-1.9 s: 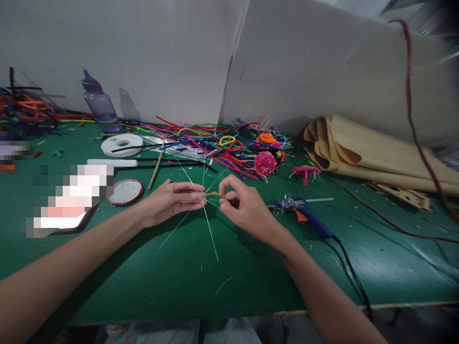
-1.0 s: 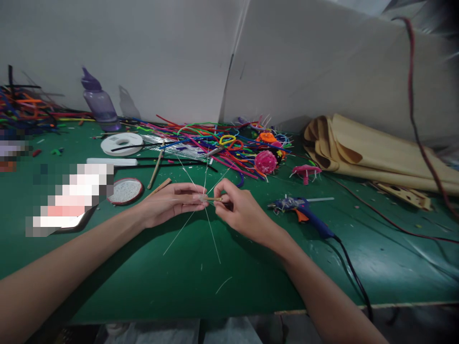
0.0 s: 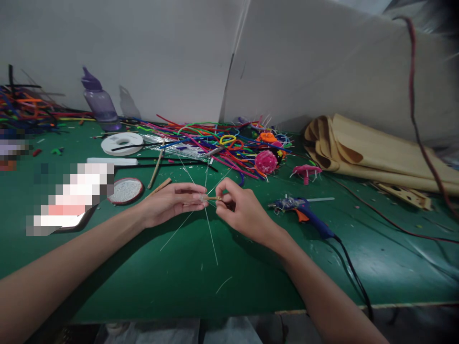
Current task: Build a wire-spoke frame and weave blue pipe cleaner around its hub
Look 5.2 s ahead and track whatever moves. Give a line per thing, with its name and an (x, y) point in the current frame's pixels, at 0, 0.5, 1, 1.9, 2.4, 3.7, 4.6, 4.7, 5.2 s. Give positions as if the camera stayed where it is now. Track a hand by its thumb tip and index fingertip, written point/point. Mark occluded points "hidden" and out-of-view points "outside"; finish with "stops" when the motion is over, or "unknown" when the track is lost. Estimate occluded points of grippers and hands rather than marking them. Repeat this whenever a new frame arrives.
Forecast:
left hand: (200, 197)/(206, 191) (200, 199)/(208, 191) (202, 201)/(209, 191) (202, 202)/(210, 194) (202, 202)/(211, 195) (201, 204)/(208, 200) stops
right hand: (219, 206)/(220, 202) (220, 205)/(220, 201) (224, 196)/(223, 193) (221, 201)/(220, 197) (219, 203)/(218, 199) stops

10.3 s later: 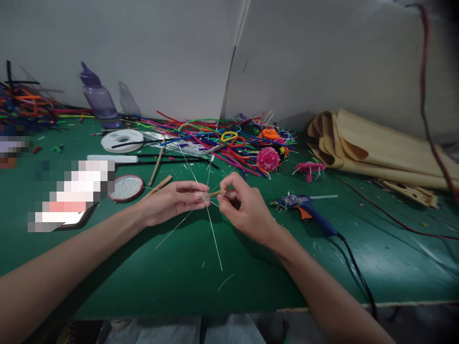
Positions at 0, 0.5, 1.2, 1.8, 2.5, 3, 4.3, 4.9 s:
white wire-spoke frame with wooden stick hub: (205, 197) (206, 197) (205, 196) (202, 189) (173, 189) (163, 207) (163, 207) (214, 195)
left hand: (201, 196)/(209, 189) (201, 197)/(210, 189) (200, 196)/(209, 187) (195, 188)/(202, 178) (188, 176)/(193, 167) (190, 175)/(191, 167) (156, 147)/(180, 151) (150, 144)/(174, 147)
right hand: (220, 200)/(223, 197) (217, 201)/(221, 196) (221, 200)/(225, 193) (238, 182)/(244, 181) (234, 183)/(225, 184) (213, 180)/(193, 199) (241, 213)/(232, 205) (210, 200)/(215, 196)

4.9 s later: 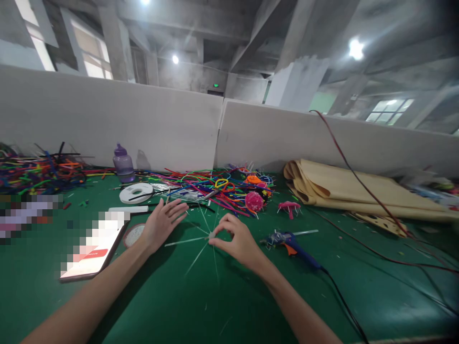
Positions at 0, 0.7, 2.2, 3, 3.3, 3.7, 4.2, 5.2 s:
white wire-spoke frame with wooden stick hub: (212, 237) (201, 227) (214, 230) (211, 233) (211, 233) (211, 230) (204, 227) (204, 216)
left hand: (165, 199)/(181, 199) (146, 198)/(159, 196) (167, 267)/(173, 252) (198, 241)/(204, 238) (198, 240)/(203, 237) (198, 239)/(203, 236) (193, 234)/(197, 230) (184, 222)/(186, 219)
right hand: (209, 242)/(213, 238) (227, 219)/(226, 224) (223, 225)/(219, 226) (212, 235)/(210, 234) (211, 236)/(211, 235) (217, 226)/(214, 219) (222, 221)/(219, 215) (233, 217)/(228, 215)

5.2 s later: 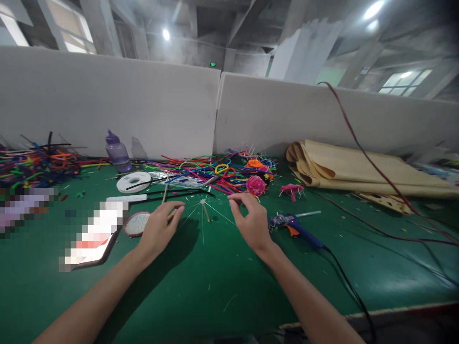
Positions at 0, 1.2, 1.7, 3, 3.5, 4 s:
white wire-spoke frame with wooden stick hub: (203, 202) (215, 222) stops
left hand: (183, 209)/(185, 206) (172, 202)/(180, 204) (180, 206)/(185, 207) (182, 216)/(184, 219) (181, 220)/(186, 220) (172, 199)/(178, 201)
right hand: (234, 201)/(229, 200) (228, 213)/(221, 214) (240, 203)/(228, 203) (211, 269)/(197, 264) unknown

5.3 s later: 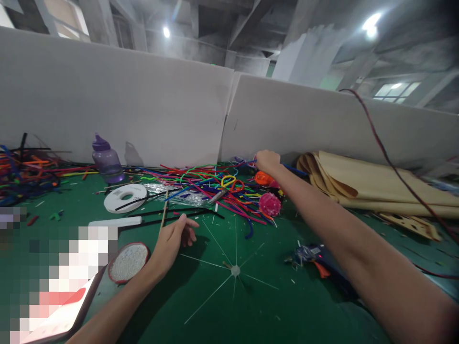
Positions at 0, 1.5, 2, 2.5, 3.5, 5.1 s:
bunch of blue pipe cleaners: hidden hidden (240, 174) (260, 143) (160, 214) hidden
left hand: (187, 214)/(198, 226) (187, 217)/(200, 226) (188, 216)/(199, 225) (188, 216)/(200, 224) (168, 208)/(176, 211) unknown
right hand: (253, 165)/(256, 160) (240, 190)/(242, 186) (240, 180)/(241, 174) (256, 148)/(260, 145) (182, 220)/(186, 214) (164, 177)/(171, 184)

